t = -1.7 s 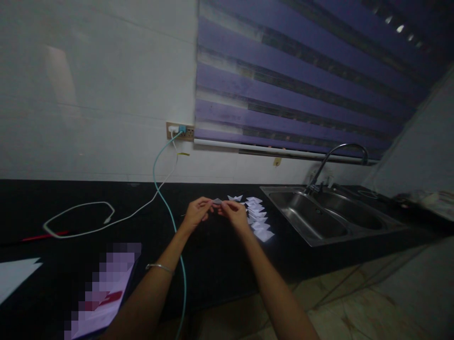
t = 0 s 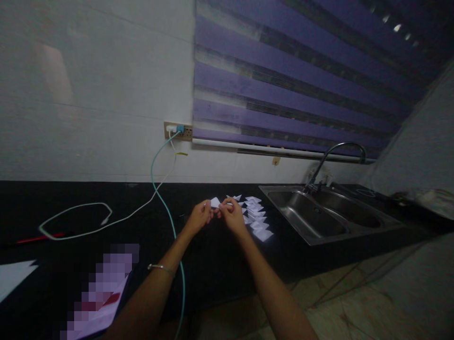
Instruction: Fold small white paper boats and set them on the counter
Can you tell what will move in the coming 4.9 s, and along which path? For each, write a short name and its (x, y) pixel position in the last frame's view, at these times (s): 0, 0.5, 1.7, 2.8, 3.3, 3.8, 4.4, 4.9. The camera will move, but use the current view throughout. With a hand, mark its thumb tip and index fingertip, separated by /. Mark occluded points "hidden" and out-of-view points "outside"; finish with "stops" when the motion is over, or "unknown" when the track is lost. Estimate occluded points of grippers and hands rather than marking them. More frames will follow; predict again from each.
small white paper boat: (216, 203) (215, 203) (212, 213) (215, 215) (214, 212) (217, 210) (214, 210) (217, 213)
left hand: (212, 201)/(214, 212) (211, 200)/(213, 212) (213, 204)/(210, 215) (217, 209)/(214, 209) (217, 215)/(219, 212) (217, 209)/(218, 205) (219, 215)/(217, 217) (217, 209)/(219, 217)
right hand: (220, 205)/(223, 205) (216, 206)/(218, 205) (214, 212)/(219, 210) (217, 215)/(217, 211) (219, 213)/(217, 211) (223, 208)/(220, 208) (220, 207)/(220, 203) (218, 209)/(219, 212)

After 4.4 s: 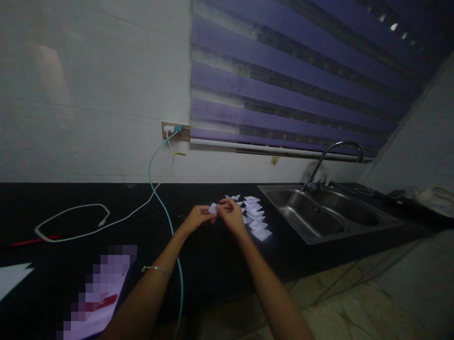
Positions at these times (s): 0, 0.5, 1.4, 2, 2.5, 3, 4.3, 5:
small white paper boat: (213, 210) (215, 213) (215, 206) stops
left hand: (217, 215)/(216, 217) (215, 209)/(218, 217) (212, 203)/(213, 207) (213, 200)/(213, 200) (215, 202)/(212, 201) (214, 203)/(212, 204) (217, 206)/(212, 218) (209, 199)/(212, 213)
right hand: (218, 206)/(219, 203) (216, 209)/(217, 212) (222, 201)/(221, 202) (226, 200)/(225, 201) (220, 201)/(221, 200) (216, 204)/(215, 204) (216, 206)/(217, 206) (221, 202)/(220, 201)

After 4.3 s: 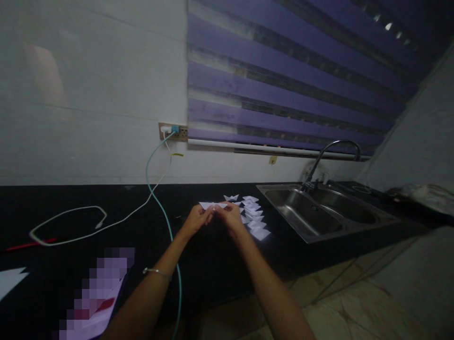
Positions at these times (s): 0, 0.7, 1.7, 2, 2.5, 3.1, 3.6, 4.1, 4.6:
small white paper boat: (213, 206) (212, 204) (213, 217) (213, 218) (213, 217) (230, 223) (237, 229) stops
left hand: (215, 207)/(210, 219) (208, 199)/(210, 214) (215, 216)/(212, 226) (210, 210)/(210, 225) (206, 203)/(208, 221) (213, 208)/(208, 223) (214, 209)/(208, 223) (213, 209)/(208, 224) (211, 206)/(207, 219)
right hand: (215, 207)/(215, 206) (219, 203)/(218, 202) (213, 217)/(214, 216) (214, 216)/(212, 217) (218, 219)/(215, 218) (238, 224)/(234, 226) (243, 228)/(245, 234) (243, 225)/(242, 225) (226, 252)/(222, 253)

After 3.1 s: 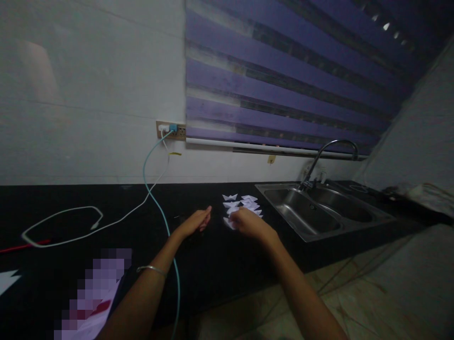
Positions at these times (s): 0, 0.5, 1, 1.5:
small white paper boat: (229, 223) (236, 229) stops
right hand: (236, 223)/(232, 225) (242, 227)/(243, 233) (242, 225)/(241, 225) (225, 252)/(221, 253)

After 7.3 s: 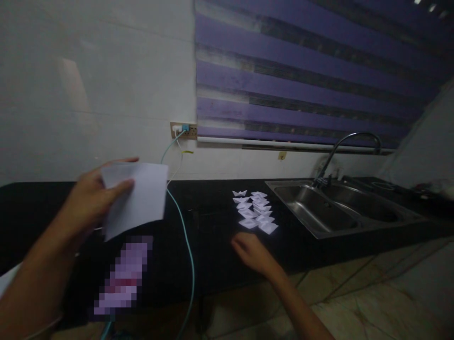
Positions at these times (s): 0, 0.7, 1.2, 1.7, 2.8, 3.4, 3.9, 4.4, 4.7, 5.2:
stack of white paper sheets: (136, 197) (243, 215) (254, 218) (308, 243) (301, 252) stops
single white paper sheet: hidden hidden hidden hidden (223, 191) (217, 201) (220, 204) (223, 216) (229, 216) (225, 203)
left hand: (154, 178)/(149, 165) (239, 204)/(243, 200) (229, 197)/(237, 202) (224, 194)/(230, 201) (210, 190)/(221, 192) (216, 197)/(215, 197) (216, 201)/(217, 200) (213, 197)/(224, 209) (224, 216)/(226, 217) (225, 206)/(228, 203)
right hand: (235, 243)/(234, 248) (251, 223)/(251, 220) (266, 223)/(264, 221) (324, 247)/(327, 250) (235, 197)/(233, 196) (228, 200)/(228, 201) (231, 203)/(230, 196) (234, 202)/(230, 202) (234, 202)/(233, 194) (234, 199)/(235, 204)

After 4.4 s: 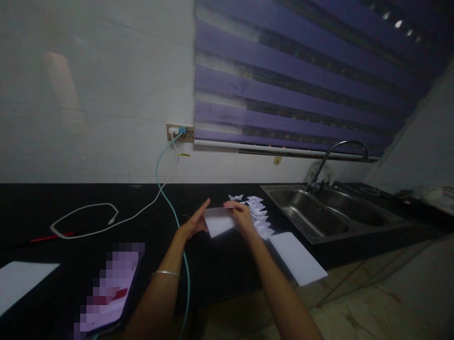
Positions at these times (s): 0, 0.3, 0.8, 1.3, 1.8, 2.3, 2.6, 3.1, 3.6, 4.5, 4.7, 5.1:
single white paper sheet: (219, 221) (225, 221) (221, 208) (220, 211) (221, 212) (228, 208) (229, 208) (225, 212) (224, 215) (221, 217) stops
left hand: (209, 201)/(220, 214) (220, 222)/(222, 223) (221, 211)/(224, 208) (223, 213)/(223, 214) (223, 214)/(223, 215) (223, 212)/(220, 219) (223, 212)/(222, 222) (224, 213)/(222, 226) (223, 210)/(222, 223) (218, 205)/(220, 215) (216, 204)/(219, 215) (217, 203)/(217, 213)
right hand: (230, 207)/(226, 207) (230, 206)/(229, 198) (230, 204)/(231, 209) (230, 204)/(229, 208) (229, 204)/(228, 207) (238, 200)/(235, 203) (238, 200)/(235, 203) (232, 203)/(231, 209) (231, 204)/(230, 209) (228, 207)/(227, 211) stops

